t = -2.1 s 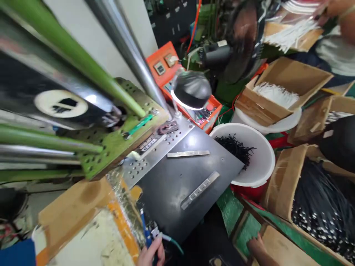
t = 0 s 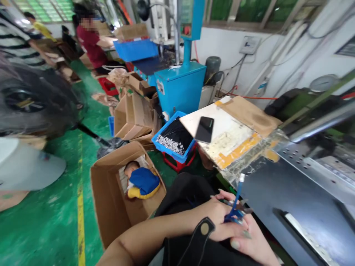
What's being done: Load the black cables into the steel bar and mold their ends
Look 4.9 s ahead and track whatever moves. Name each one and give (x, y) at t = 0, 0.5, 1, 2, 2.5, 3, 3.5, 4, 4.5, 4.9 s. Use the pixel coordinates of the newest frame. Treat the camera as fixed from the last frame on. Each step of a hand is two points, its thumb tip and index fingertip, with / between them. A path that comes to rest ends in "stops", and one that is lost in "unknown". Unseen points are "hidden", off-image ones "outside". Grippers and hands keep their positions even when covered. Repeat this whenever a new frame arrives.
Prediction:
green-handled cutting pliers: (232, 205) outside outside outside (316, 246) (238, 209) (218, 199) (223, 199) (213, 200) (211, 199)
bunch of blue cables: (237, 176) (242, 143) (265, 154) (257, 155) (256, 158) stops
single blue cable with clear plug: hidden hidden hidden hidden hidden hidden (209, 182) (216, 181) (205, 184) (204, 184)
right hand: (236, 242)/(220, 193) outside outside outside unknown

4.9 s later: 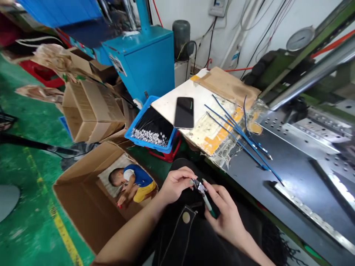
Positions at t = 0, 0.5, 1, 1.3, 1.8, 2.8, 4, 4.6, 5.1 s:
single blue cable with clear plug: (194, 182) (193, 182) (194, 182) (194, 183) (199, 179) (196, 182) (201, 180) (202, 176) (196, 181)
left hand: (193, 182)/(196, 180) (191, 181)/(194, 180) (191, 181)/(194, 179) (191, 181)/(194, 179) (199, 178)/(198, 175) (196, 180)/(196, 177) (200, 178)/(202, 175) (206, 171)/(204, 175) (196, 180)/(195, 182)
right hand: (210, 207)/(204, 182) (210, 208)/(203, 183) (211, 211)/(201, 183) (212, 210)/(202, 183) (212, 209)/(206, 179) (213, 207)/(205, 182) (217, 210)/(208, 182) (218, 202)/(213, 182) (212, 206)/(203, 188)

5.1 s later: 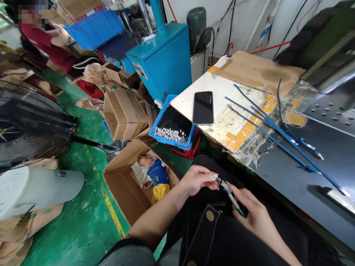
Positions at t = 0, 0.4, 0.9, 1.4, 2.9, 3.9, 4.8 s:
green-handled cutting pliers: (230, 195) (231, 196) (229, 195) (229, 195) (230, 193) (239, 193) (241, 191)
single blue cable with clear plug: (218, 179) (221, 178) (220, 176) (219, 176) (218, 180) (230, 174) (234, 173)
left hand: (218, 178)/(218, 179) (217, 177)/(217, 178) (214, 180)/(218, 177) (213, 180)/(218, 176) (219, 180)/(219, 181) (230, 168)/(233, 174) (230, 166)/(230, 168)
right hand: (237, 206)/(227, 186) (235, 204)/(232, 181) (232, 206)/(232, 179) (235, 208)/(230, 181) (238, 203)/(232, 182) (238, 202)/(235, 186) (242, 204)/(237, 182)

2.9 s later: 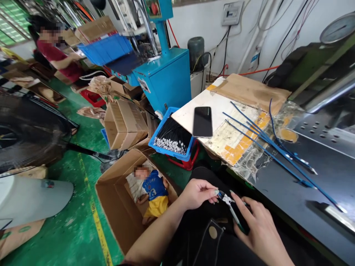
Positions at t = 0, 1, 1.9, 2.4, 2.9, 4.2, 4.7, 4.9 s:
green-handled cutting pliers: (232, 208) (240, 208) (242, 205) (245, 213) (249, 212) (257, 222) (261, 216) (260, 221)
single blue cable with clear plug: (219, 194) (231, 187) (235, 186) (236, 193) (236, 192) (239, 202) (243, 192) (243, 198)
left hand: (220, 193)/(220, 194) (231, 181)/(234, 187) (231, 179)/(231, 181) (232, 183)/(233, 187) (232, 181)/(234, 184) (237, 192)/(241, 199) (246, 197)/(247, 195) (245, 200)/(249, 200)
right hand: (240, 220)/(233, 196) (240, 217)/(236, 200) (244, 220)/(238, 196) (249, 230)/(237, 207) (251, 230)/(237, 208) (262, 241)/(247, 225) (262, 233)/(248, 216) (263, 240)/(247, 221)

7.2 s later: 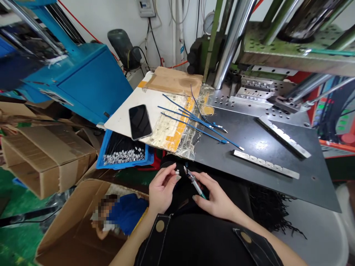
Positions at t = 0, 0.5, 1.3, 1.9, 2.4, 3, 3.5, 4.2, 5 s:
green-handled cutting pliers: (195, 184) (193, 185) (189, 186) (188, 187) (188, 192) (187, 197) stops
single blue cable with clear plug: (176, 172) (178, 172) (180, 172) (179, 173) (178, 177) (176, 183) (174, 183) (171, 187) (167, 191)
left hand: (177, 176)/(175, 164) (176, 177)/(177, 166) (174, 178)/(177, 173) (174, 182)/(176, 181) (173, 184)/(177, 185) (171, 186)/(172, 188) (170, 187)/(170, 190) (170, 185)/(171, 188) (165, 188)/(169, 192)
right hand: (197, 197)/(188, 174) (196, 199)/(186, 175) (195, 199)/(187, 172) (195, 200)/(188, 171) (193, 202)/(187, 176) (191, 208)/(183, 186) (193, 207)/(183, 185) (196, 202)/(184, 183) (193, 203)/(181, 188)

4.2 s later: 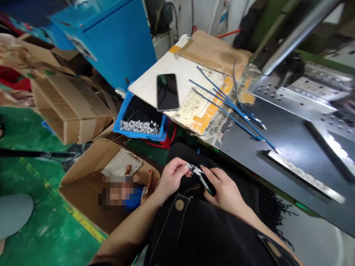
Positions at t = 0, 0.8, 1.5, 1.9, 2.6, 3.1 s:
single blue cable with clear plug: (190, 167) (185, 169) (191, 164) (192, 165) (193, 165) (193, 160)
left hand: (189, 164)/(189, 168) (185, 166)/(186, 171) (188, 162)/(190, 165) (189, 162)/(190, 164) (192, 164)/(192, 161) (190, 159)/(194, 158)

